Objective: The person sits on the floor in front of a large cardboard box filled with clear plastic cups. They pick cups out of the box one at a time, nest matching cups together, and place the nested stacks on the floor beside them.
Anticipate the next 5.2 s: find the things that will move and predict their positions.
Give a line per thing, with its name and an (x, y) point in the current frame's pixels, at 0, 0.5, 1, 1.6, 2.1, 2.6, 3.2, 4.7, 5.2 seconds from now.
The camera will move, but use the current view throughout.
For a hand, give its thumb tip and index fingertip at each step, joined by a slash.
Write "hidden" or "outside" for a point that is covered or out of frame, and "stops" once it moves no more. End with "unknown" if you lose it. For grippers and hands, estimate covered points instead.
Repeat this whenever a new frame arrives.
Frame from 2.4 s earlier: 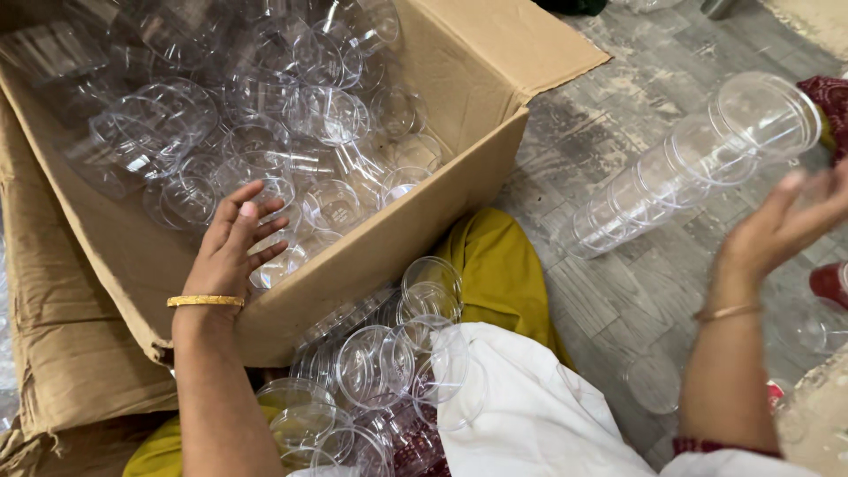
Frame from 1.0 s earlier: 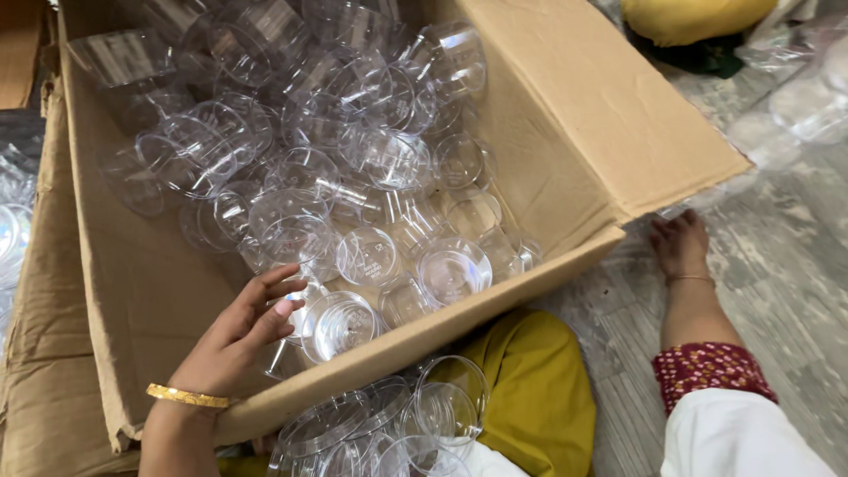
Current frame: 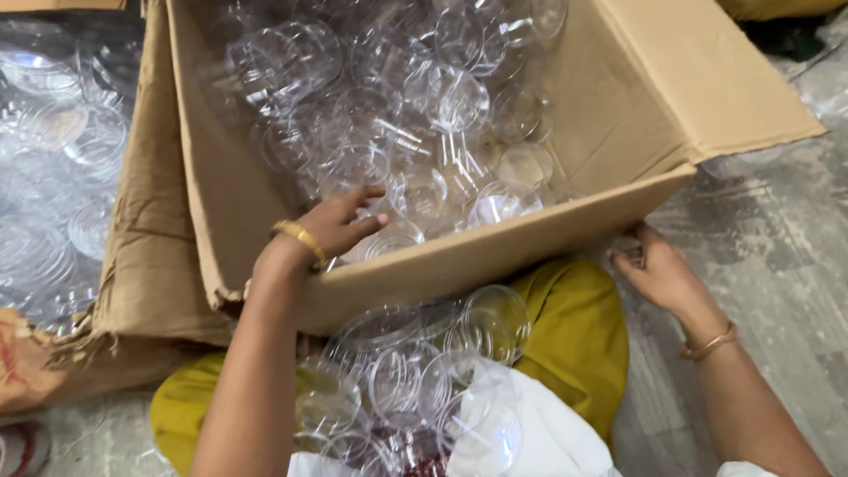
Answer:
clear plastic cup: hidden hidden (385, 150) (371, 177) (363, 252) (346, 225) (350, 220) (387, 182) (389, 183)
clear round plastic lid: hidden (483, 320) (536, 305) (480, 345) (430, 224) (416, 209) (388, 230) (436, 168) (435, 168)
left hand: (388, 220)/(383, 191) (375, 191)/(368, 129) (399, 167)/(373, 154) (313, 169)/(331, 126) (306, 225)/(382, 160) (264, 209)/(332, 131) (308, 192)/(359, 132) (383, 202)/(376, 195) (378, 198)/(374, 200)
right hand: (613, 257)/(623, 226) (469, 339)/(489, 273) (544, 310)/(543, 290) (483, 431)/(471, 288) (395, 271)/(427, 177) (386, 260)/(420, 142) (363, 292)/(373, 169) (449, 142)/(406, 111) (440, 146)/(410, 109)

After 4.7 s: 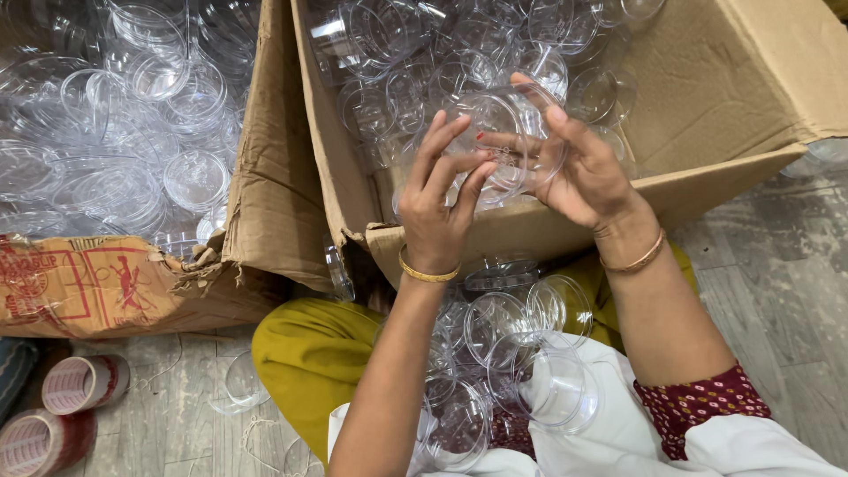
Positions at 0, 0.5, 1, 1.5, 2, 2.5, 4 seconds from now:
clear plastic cup: (493, 146) (492, 147) (497, 148) (496, 149) (492, 146) (494, 149) (512, 124)
clear round plastic lid: (541, 135) (537, 136) (536, 135) (535, 136) (532, 134) (535, 134) (552, 114)
right hand: (563, 109)/(514, 80) (553, 113)/(515, 78) (549, 114)/(513, 82) (549, 118)/(513, 82) (552, 115)/(513, 78) (552, 117)/(513, 79) (554, 117)/(549, 62)

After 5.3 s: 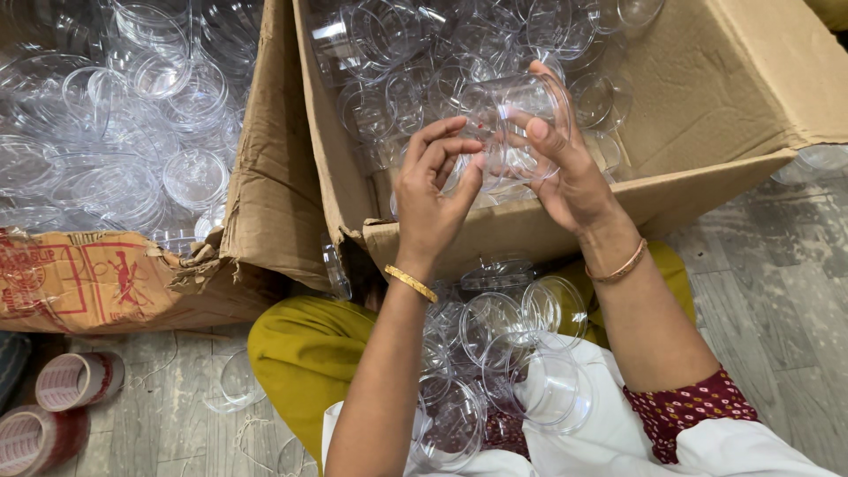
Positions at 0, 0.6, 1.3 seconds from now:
clear plastic cup: (507, 127) (496, 133) (493, 142)
clear round plastic lid: (550, 122) (542, 128) (534, 132)
left hand: (479, 160)/(477, 145) (477, 159)/(467, 158) (460, 152)/(461, 140)
right hand: (541, 127)/(541, 66) (539, 126)/(520, 74) (546, 115)/(509, 79)

